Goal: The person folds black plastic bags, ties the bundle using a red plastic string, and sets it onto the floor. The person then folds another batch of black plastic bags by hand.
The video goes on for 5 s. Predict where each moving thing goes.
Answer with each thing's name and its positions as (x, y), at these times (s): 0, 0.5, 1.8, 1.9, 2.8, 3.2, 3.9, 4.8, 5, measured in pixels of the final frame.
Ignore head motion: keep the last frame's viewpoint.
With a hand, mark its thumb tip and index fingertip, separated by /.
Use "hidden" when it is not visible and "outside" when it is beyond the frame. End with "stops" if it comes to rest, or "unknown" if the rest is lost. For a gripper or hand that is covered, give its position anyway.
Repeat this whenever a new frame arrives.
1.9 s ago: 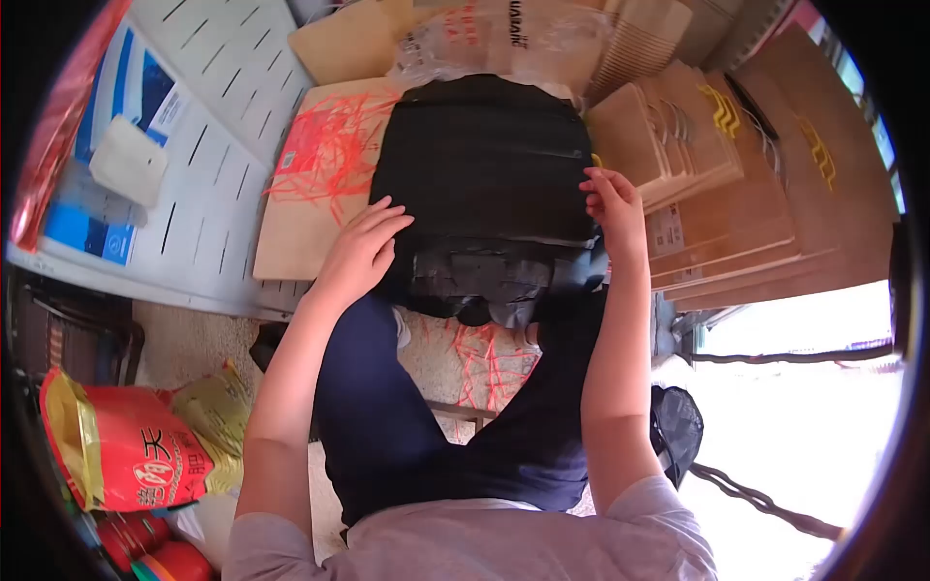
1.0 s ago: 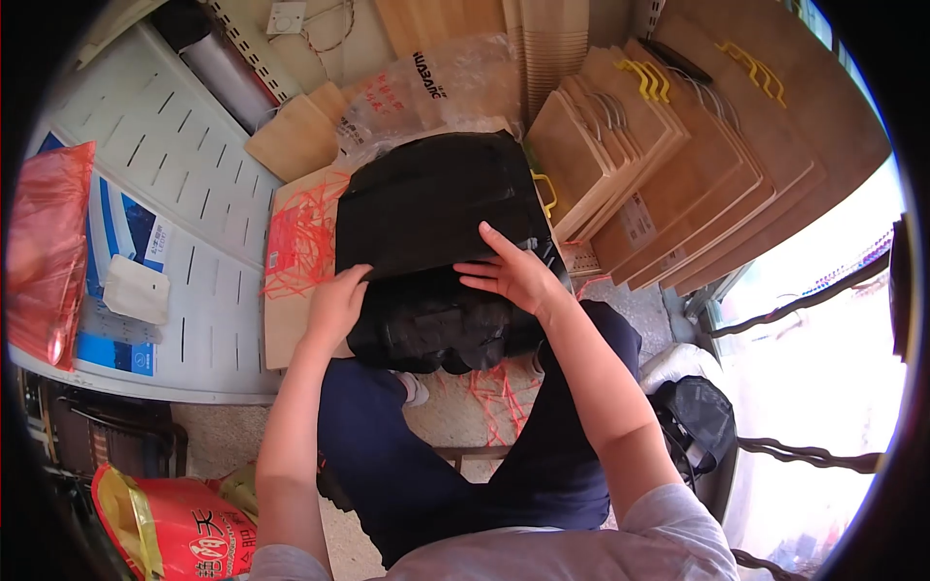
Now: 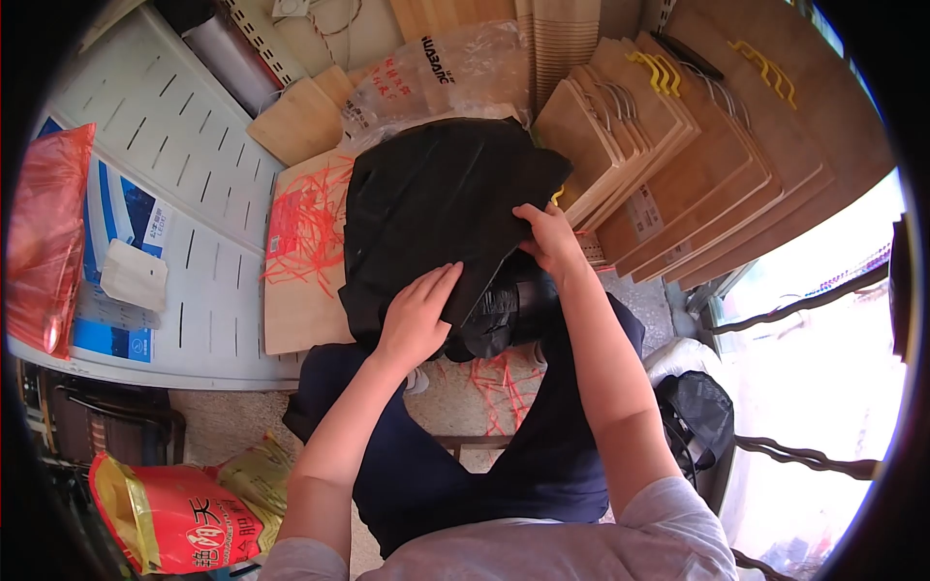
batch of black plastic bags: (450, 212) (444, 217) (440, 213) (443, 210) (425, 207) (429, 208) (431, 174) (434, 204) (428, 225)
left hand: (457, 316)/(458, 264) (417, 318)/(405, 277) (351, 258)/(341, 248) (355, 245)/(346, 243) (368, 222)/(367, 208) (386, 230)/(376, 207) (381, 104)/(389, 101) (325, 220)/(323, 202) (353, 276)/(358, 266)
right hand: (513, 207)/(513, 199) (523, 215)/(561, 177) (503, 241)/(491, 235) (496, 243)/(487, 236) (506, 253)/(496, 243) (508, 250)/(496, 240) (545, 186)/(568, 175) (548, 184)/(528, 183) (497, 235)/(498, 228)

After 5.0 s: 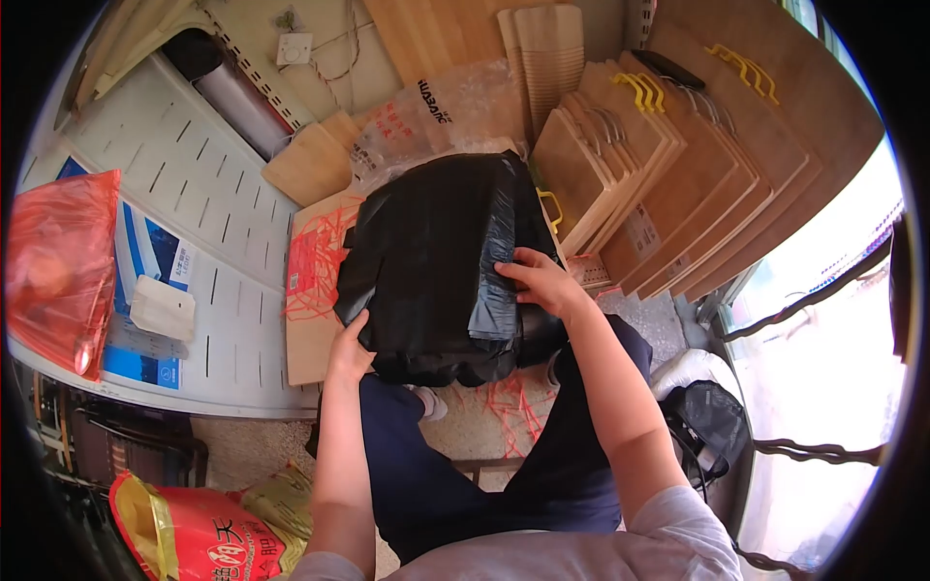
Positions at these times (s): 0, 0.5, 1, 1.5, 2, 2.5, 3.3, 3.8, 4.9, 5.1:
left hand: (367, 310)/(372, 301) (399, 333)/(405, 324) (404, 269)/(418, 278) (409, 267)/(415, 264) (426, 286)/(406, 256) (427, 293)/(434, 273) (429, 294)/(432, 268) (426, 295)/(424, 257) stops
right hand: (495, 267)/(498, 260) (445, 279)/(452, 258) (426, 297)/(441, 275) (432, 344)/(429, 292) (453, 325)/(437, 295) (457, 307)/(449, 299) (481, 278)/(478, 262) (465, 311)/(460, 302) (461, 310)/(453, 304) (462, 306)/(464, 298)

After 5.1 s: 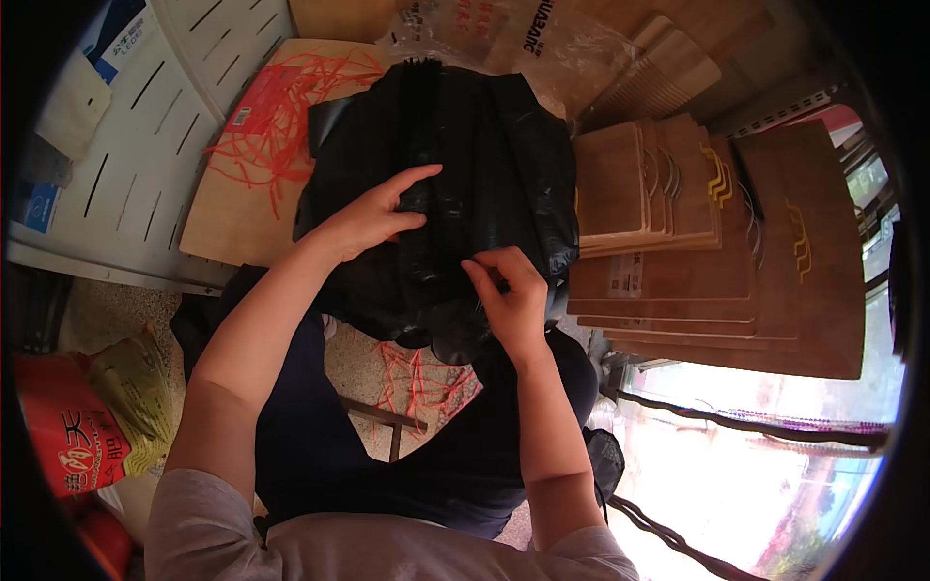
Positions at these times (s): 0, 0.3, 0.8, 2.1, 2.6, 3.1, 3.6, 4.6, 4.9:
right hand: (468, 272)/(477, 264) (611, 243)/(609, 239) (462, 274)/(460, 261) (472, 263)/(477, 256) (557, 235)/(555, 239) (478, 273)/(491, 247) (577, 234)/(577, 247) (492, 248)/(496, 255) (617, 241)/(603, 248)

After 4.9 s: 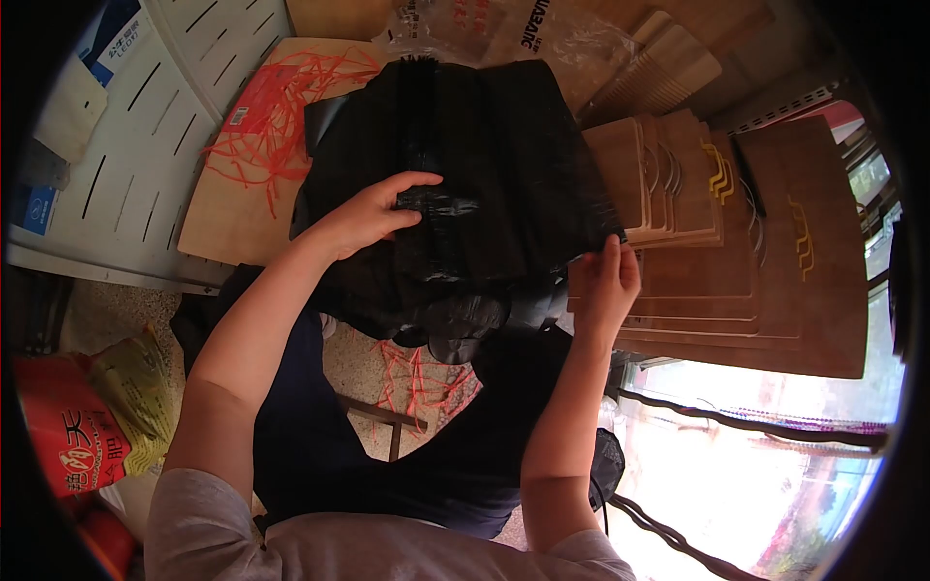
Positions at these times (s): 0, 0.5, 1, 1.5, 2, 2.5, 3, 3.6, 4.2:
left hand: (418, 220)/(439, 185) (418, 220)/(437, 177) (418, 220)/(432, 159) (416, 221)/(433, 167) (427, 206)/(422, 153) (423, 218)/(426, 159) stops
right hand: (616, 238)/(601, 245) (466, 262)/(468, 250) (618, 246)/(621, 250) (464, 262)/(465, 252) (478, 254)/(488, 250) (581, 230)/(568, 238) (470, 266)/(476, 247) (574, 242)/(587, 234) (459, 274)/(461, 260)

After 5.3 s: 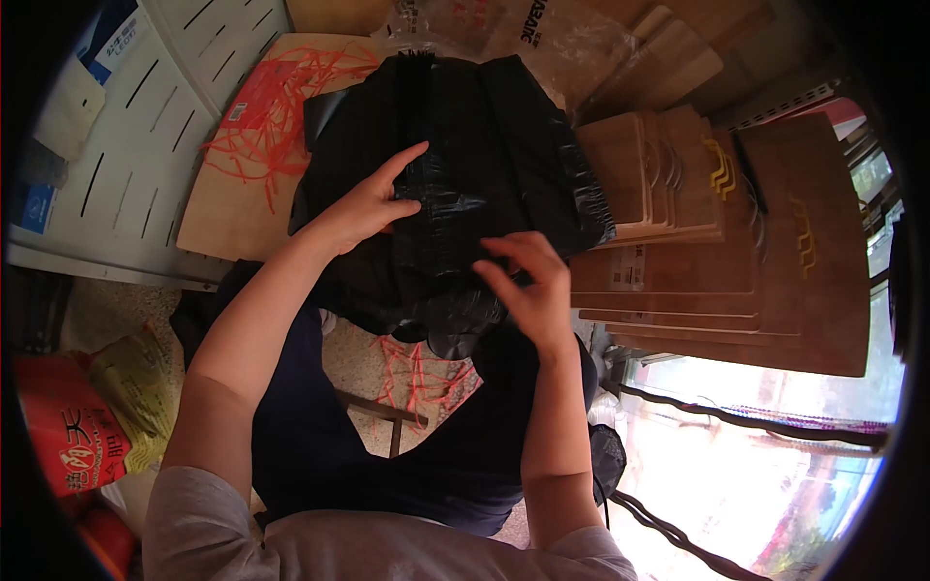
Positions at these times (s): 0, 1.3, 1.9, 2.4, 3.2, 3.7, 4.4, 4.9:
right hand: (487, 262)/(495, 242) (461, 280)/(460, 254) (567, 228)/(560, 229) (459, 272)/(459, 248) (500, 260)/(516, 228) (477, 255)/(483, 250) (475, 248)/(482, 236) (520, 248)/(535, 230)

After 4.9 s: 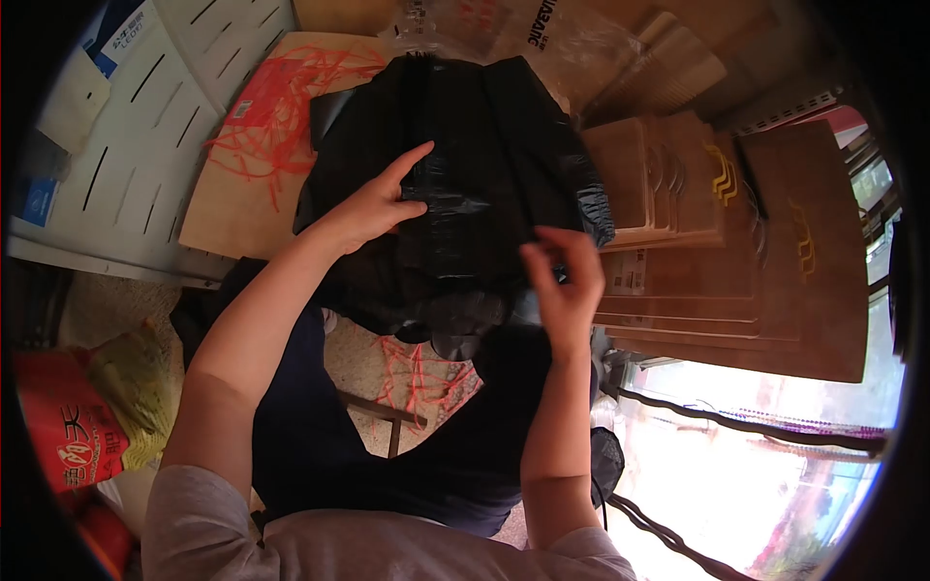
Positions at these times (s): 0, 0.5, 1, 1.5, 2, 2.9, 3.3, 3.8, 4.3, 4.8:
batch of black plastic bags: (458, 171) (458, 172) (464, 170) (459, 172) (459, 173) (468, 162) (484, 165) stops
left hand: (423, 210)/(430, 148) (427, 210)/(433, 150) (423, 210)/(428, 148) (423, 211)/(429, 152) (428, 209)/(428, 149) (420, 184)/(376, 129) (418, 185)/(411, 165) (427, 180)/(430, 184) (443, 205)/(440, 207) (439, 209)/(443, 206)
right hand: (525, 251)/(540, 233) (469, 265)/(472, 253) (627, 240)/(624, 236) (474, 265)/(474, 250) (504, 248)/(504, 246) (518, 234)/(524, 234) (516, 260)/(528, 240) (487, 256)/(499, 248) (485, 250)/(492, 245) (483, 272)/(488, 257)

